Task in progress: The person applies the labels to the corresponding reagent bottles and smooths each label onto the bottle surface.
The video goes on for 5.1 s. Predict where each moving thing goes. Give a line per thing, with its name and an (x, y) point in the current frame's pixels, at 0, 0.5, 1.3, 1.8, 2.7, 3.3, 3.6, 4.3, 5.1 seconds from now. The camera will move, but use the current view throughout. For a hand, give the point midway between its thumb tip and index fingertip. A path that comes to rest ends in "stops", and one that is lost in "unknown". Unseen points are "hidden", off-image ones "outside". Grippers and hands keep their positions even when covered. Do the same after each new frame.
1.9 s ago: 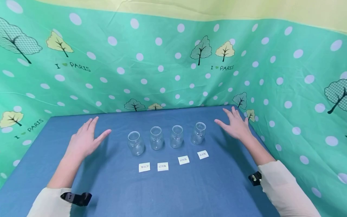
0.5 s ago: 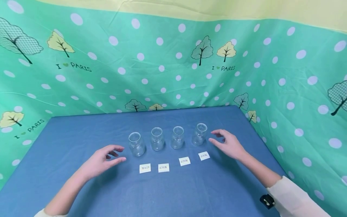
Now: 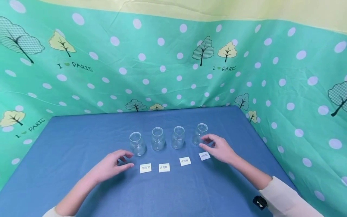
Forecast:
white printed sticker label: (145, 168) (145, 168) (145, 168) (145, 168) (145, 167) (147, 167) (147, 168) (149, 155) (151, 160)
left hand: (130, 162) (135, 166) (139, 169) (140, 169) (140, 170) (142, 166) (142, 167) (143, 157) (144, 158)
right hand: (198, 143) (183, 150) (161, 160) (150, 166) (147, 168) (148, 167) (148, 168) (152, 161) (152, 163)

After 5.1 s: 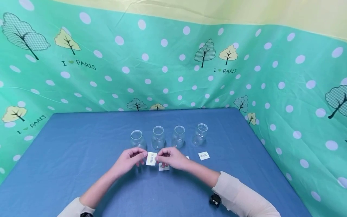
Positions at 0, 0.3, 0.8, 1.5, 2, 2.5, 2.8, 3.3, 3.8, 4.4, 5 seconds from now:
white printed sticker label: (151, 159) (150, 162) (152, 165) (151, 156) (150, 157) (150, 156) (153, 155) (156, 151) (159, 150) (162, 152) (163, 152)
pale blank label backing paper: hidden hidden hidden hidden hidden hidden (151, 155) (151, 156) (148, 160) (142, 165) (143, 167)
left hand: (144, 157) (144, 159) (144, 164) (143, 157) (147, 159) (147, 159) (146, 160) (144, 162) (141, 165) (134, 172) (133, 168)
right hand: (153, 161) (152, 164) (153, 164) (149, 157) (148, 158) (150, 157) (154, 155) (157, 152) (161, 150) (165, 151) (165, 151)

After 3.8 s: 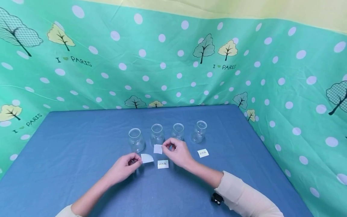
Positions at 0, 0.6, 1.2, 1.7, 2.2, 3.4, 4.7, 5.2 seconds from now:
white printed sticker label: (158, 149) (161, 150) (161, 150) (159, 151) (154, 153) (153, 156) (153, 155) (150, 154)
pale blank label backing paper: (147, 159) (141, 164) (141, 166) stops
left hand: (139, 164) (132, 171) (131, 166) (144, 158) (148, 158) (147, 158) (145, 157) (143, 157)
right hand: (160, 148) (163, 150) (164, 150) (161, 151) (156, 155) (151, 162) (155, 156) (153, 156)

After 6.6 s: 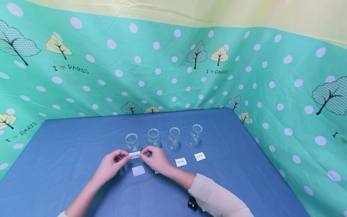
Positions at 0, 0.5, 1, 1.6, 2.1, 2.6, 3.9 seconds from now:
left hand: (127, 158) (126, 157) (126, 157) (126, 157) (125, 152) stops
right hand: (137, 156) (136, 154) (136, 153) (136, 152) (136, 148) stops

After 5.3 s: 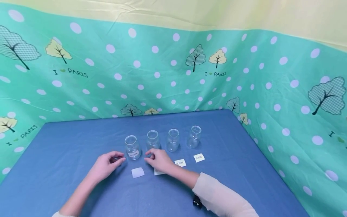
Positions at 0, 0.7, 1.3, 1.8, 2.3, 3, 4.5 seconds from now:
white printed sticker label: (158, 172) (158, 172) (160, 170) (160, 168) (161, 162) stops
left hand: (122, 158) (144, 168) (152, 172) (153, 170) (154, 167) (153, 167) (157, 166)
right hand: (142, 158) (157, 169) (160, 173) (161, 169) (162, 164) (161, 163) (157, 165)

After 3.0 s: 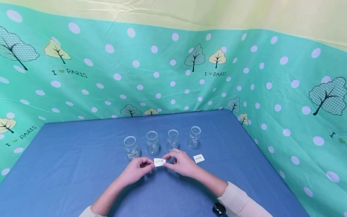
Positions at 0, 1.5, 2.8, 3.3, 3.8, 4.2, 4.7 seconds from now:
white printed sticker label: (159, 162) (159, 164) (161, 161) (166, 154) stops
pale blank label backing paper: hidden hidden (160, 162) (161, 160) (163, 162) (165, 167) (163, 169)
left hand: (152, 168) (155, 167) (155, 167) (153, 167) (156, 168) (158, 174) (155, 177)
right hand: (160, 164) (156, 166) (162, 160) (168, 154) (172, 151) stops

